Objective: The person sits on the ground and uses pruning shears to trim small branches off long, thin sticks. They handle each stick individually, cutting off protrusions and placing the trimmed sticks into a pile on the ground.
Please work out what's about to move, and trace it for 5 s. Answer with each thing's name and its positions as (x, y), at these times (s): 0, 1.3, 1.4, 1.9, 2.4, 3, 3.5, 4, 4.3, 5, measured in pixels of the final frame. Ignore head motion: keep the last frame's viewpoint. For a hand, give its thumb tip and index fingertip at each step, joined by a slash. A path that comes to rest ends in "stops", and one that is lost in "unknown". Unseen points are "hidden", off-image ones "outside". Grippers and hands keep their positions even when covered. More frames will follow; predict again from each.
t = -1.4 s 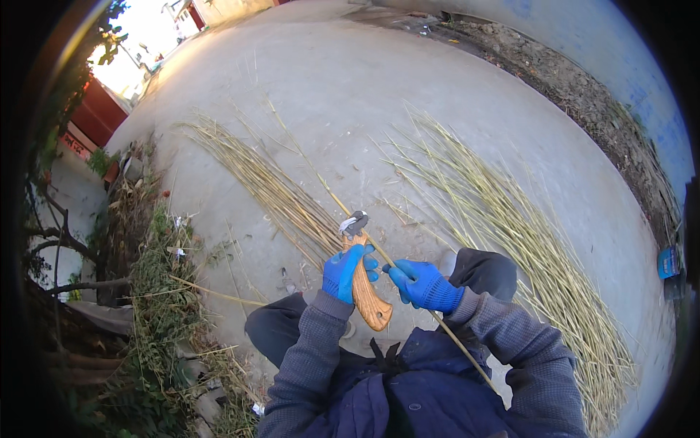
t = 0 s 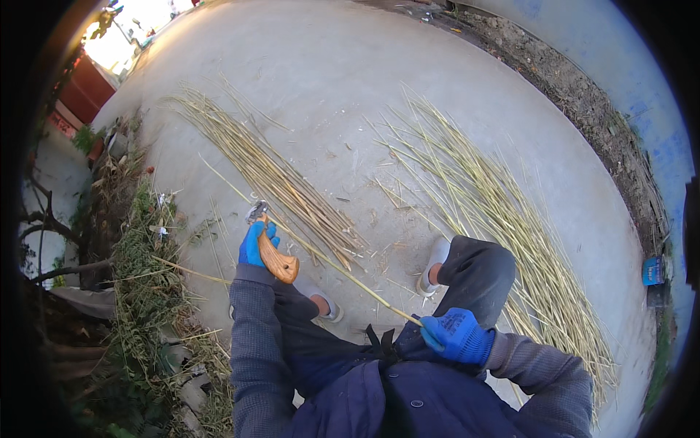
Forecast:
wooden-handled pruning shears: (266, 243) (225, 247) (243, 243) (288, 237) (334, 266) (338, 271) (277, 233) (279, 233) (285, 236) (291, 233)
long thin stick: (317, 254) (464, 206) (477, 211) (523, 295) hidden hidden hidden hidden hidden hidden
long thin stick: hidden hidden hidden hidden hidden hidden hidden (300, 179) (303, 176) (334, 130)
left hand: (260, 225)/(262, 221) (221, 229)/(229, 221) (243, 225)/(250, 218) (312, 230)/(310, 230) (341, 250)/(344, 250) (351, 267)/(353, 266) (282, 229)/(288, 231) (286, 235)/(289, 236) (292, 238)/(293, 241) (297, 223)/(300, 222)
right hand: (429, 335)/(430, 327) (545, 287)/(547, 291) (539, 288)/(541, 291) (545, 337)/(545, 340) (521, 260)/(529, 246) (373, 236)/(364, 232) (377, 242)/(380, 238) (361, 243)/(363, 241) (363, 241)/(368, 239) (452, 237)/(449, 244)

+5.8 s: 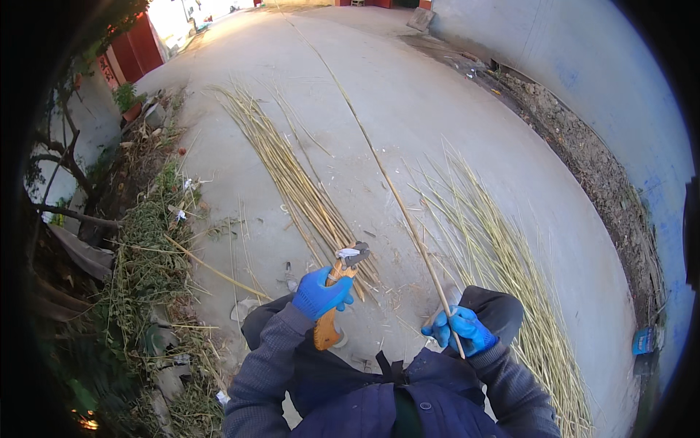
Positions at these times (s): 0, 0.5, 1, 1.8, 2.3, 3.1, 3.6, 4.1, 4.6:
wooden-handled pruning shears: (337, 285) (368, 360) (368, 353) (370, 344) (373, 307) (323, 239) (291, 234) (366, 278) (272, 241)
long thin stick: (392, 188) (402, 221) (415, 222) (429, 223) (404, 214) (377, 256) (354, 265) (387, 255) (348, 279)
left hand: (348, 281)/(347, 279) (380, 368)/(379, 366) (378, 360)/(377, 356) (381, 356)/(372, 352) (385, 310)/(383, 307) (328, 213)/(329, 212) (294, 213)/(294, 212) (367, 252)/(367, 252) (273, 219)/(271, 218)
right hand: (455, 316)/(438, 322) (409, 278)/(391, 280) (407, 291)/(389, 294) (428, 240)/(406, 248) (409, 296)/(405, 286) (462, 368)/(455, 348) (459, 374)/(455, 360) (405, 299)/(400, 292) (481, 390)/(473, 378)

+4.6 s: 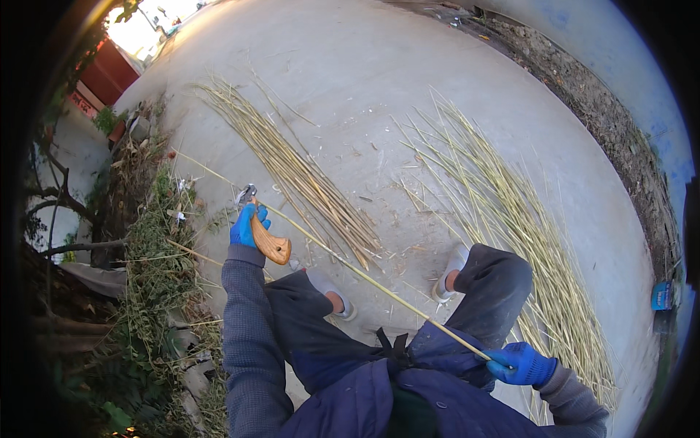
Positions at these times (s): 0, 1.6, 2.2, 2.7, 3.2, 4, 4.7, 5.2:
wooden-handled pruning shears: (257, 228) (248, 233) (288, 242) (293, 232) (273, 229) (282, 232) (310, 260) (364, 341)
long thin stick: (334, 255) (509, 233) hidden hidden hidden hidden hidden hidden
long thin stick: hidden hidden hidden hidden (315, 187) (323, 158) (367, 157) (375, 149)
left hand: (252, 206)/(254, 204) (251, 215)/(257, 210) (290, 215)/(296, 215) (289, 211)/(299, 214) (270, 220)/(285, 234) (276, 211)/(289, 214) (311, 242)/(319, 241) (375, 351)/(375, 344)
right hand: (487, 366)/(478, 353) (586, 347)/(585, 349) (577, 310)/(578, 308) (413, 216)/(418, 212) (356, 248)/(362, 244) (393, 224)/(400, 230) (417, 235)/(402, 244) (375, 164)/(365, 173)

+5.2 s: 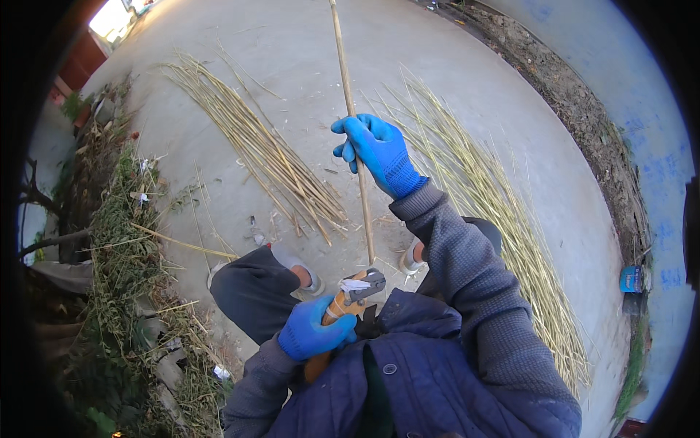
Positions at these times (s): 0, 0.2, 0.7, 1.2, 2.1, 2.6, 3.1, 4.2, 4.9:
wooden-handled pruning shears: (339, 310) (337, 305) (340, 304) (334, 295) (342, 241) (354, 246) (346, 213) (327, 203) (340, 216)
long thin stick: (350, 109) (357, 108) (357, 116) (351, 133) (388, 91) (366, 115) (324, 118) (332, 163) (346, 172)
left hand: (352, 319)/(351, 313) (352, 316)/(348, 307) (355, 315)/(347, 307) (347, 300)/(337, 297) (356, 250)/(345, 240) (365, 244)/(367, 242) (352, 197)/(358, 199) (327, 172)/(334, 179) (339, 186)/(344, 188)
right hand: (350, 123)/(338, 134) (348, 124)/(345, 133) (344, 132)/(354, 141) (335, 162)/(348, 167) (391, 58)/(368, 75) (394, 115)/(392, 102) (378, 219)/(375, 209) (396, 258)/(401, 253) (385, 222)/(380, 217)

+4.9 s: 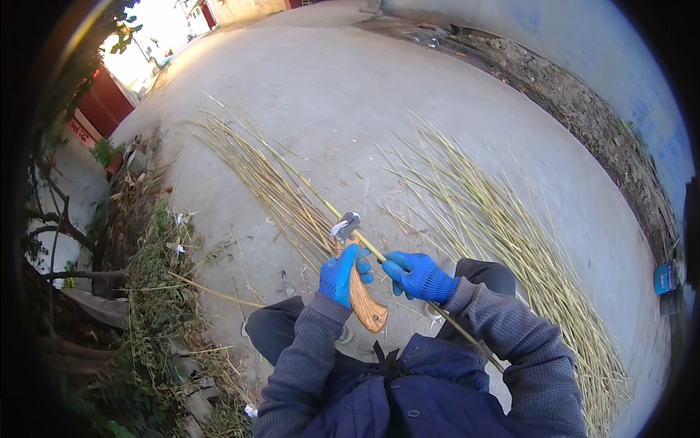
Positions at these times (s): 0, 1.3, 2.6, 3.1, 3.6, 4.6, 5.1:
wooden-handled pruning shears: (353, 272) (360, 287) (349, 290) (373, 304) (337, 283) (232, 240) (324, 260)
long thin stick: (355, 232) (359, 235) (353, 247) (360, 241) (344, 251) (312, 264) (335, 235)
left hand: (349, 246)/(356, 246) (361, 268)/(369, 269) (351, 272)/(357, 271) (380, 293)/(384, 289) (334, 264)/(338, 263) (226, 221)/(230, 221) (312, 236)/(318, 233)
right hand: (393, 274)/(390, 270) (427, 297)/(413, 307) (419, 311)/(411, 313) (407, 294)/(400, 298) (406, 323)/(401, 319) (476, 362)/(472, 358) (429, 308)/(424, 298)

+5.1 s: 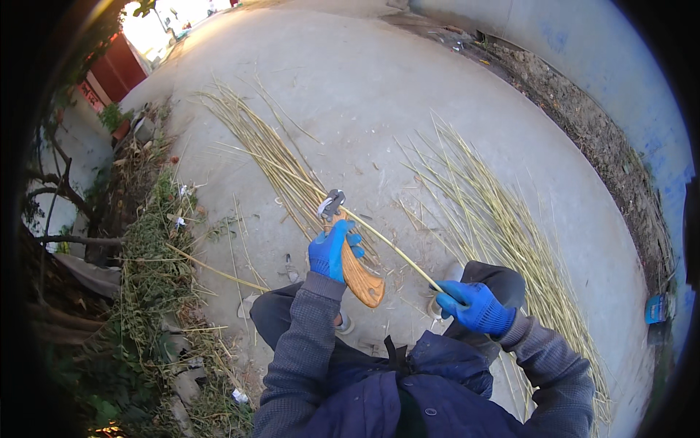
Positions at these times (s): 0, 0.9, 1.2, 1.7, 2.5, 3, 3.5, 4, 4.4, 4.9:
wooden-handled pruning shears: (345, 247) (210, 247) (258, 233) (287, 230) (298, 251) (292, 248) (289, 250) (305, 262) (364, 343) (374, 343)
long thin stick: (361, 222) (446, 227) (507, 260) (510, 306) hidden hidden hidden hidden hidden hidden
long thin stick: hidden hidden hidden hidden hidden (312, 200) (313, 191) (344, 169) (381, 171) (411, 170)
left hand: (336, 221)/(339, 218) (203, 229)/(206, 222) (262, 216)/(264, 211) (301, 216)/(301, 216) (297, 235)/(304, 241) (292, 236)/(302, 254) (288, 237)/(298, 241) (309, 245)/(314, 246) (377, 348)/(377, 343) (384, 351)/(386, 346)
right hand: (449, 306)/(444, 295) (536, 318)/(537, 313) (525, 290)/(530, 293) (509, 305)/(509, 307) (386, 244)/(393, 242) (354, 263)/(358, 262) (372, 244)/(372, 248) (400, 243)/(388, 250) (384, 197)/(374, 202) (411, 183)/(390, 186)

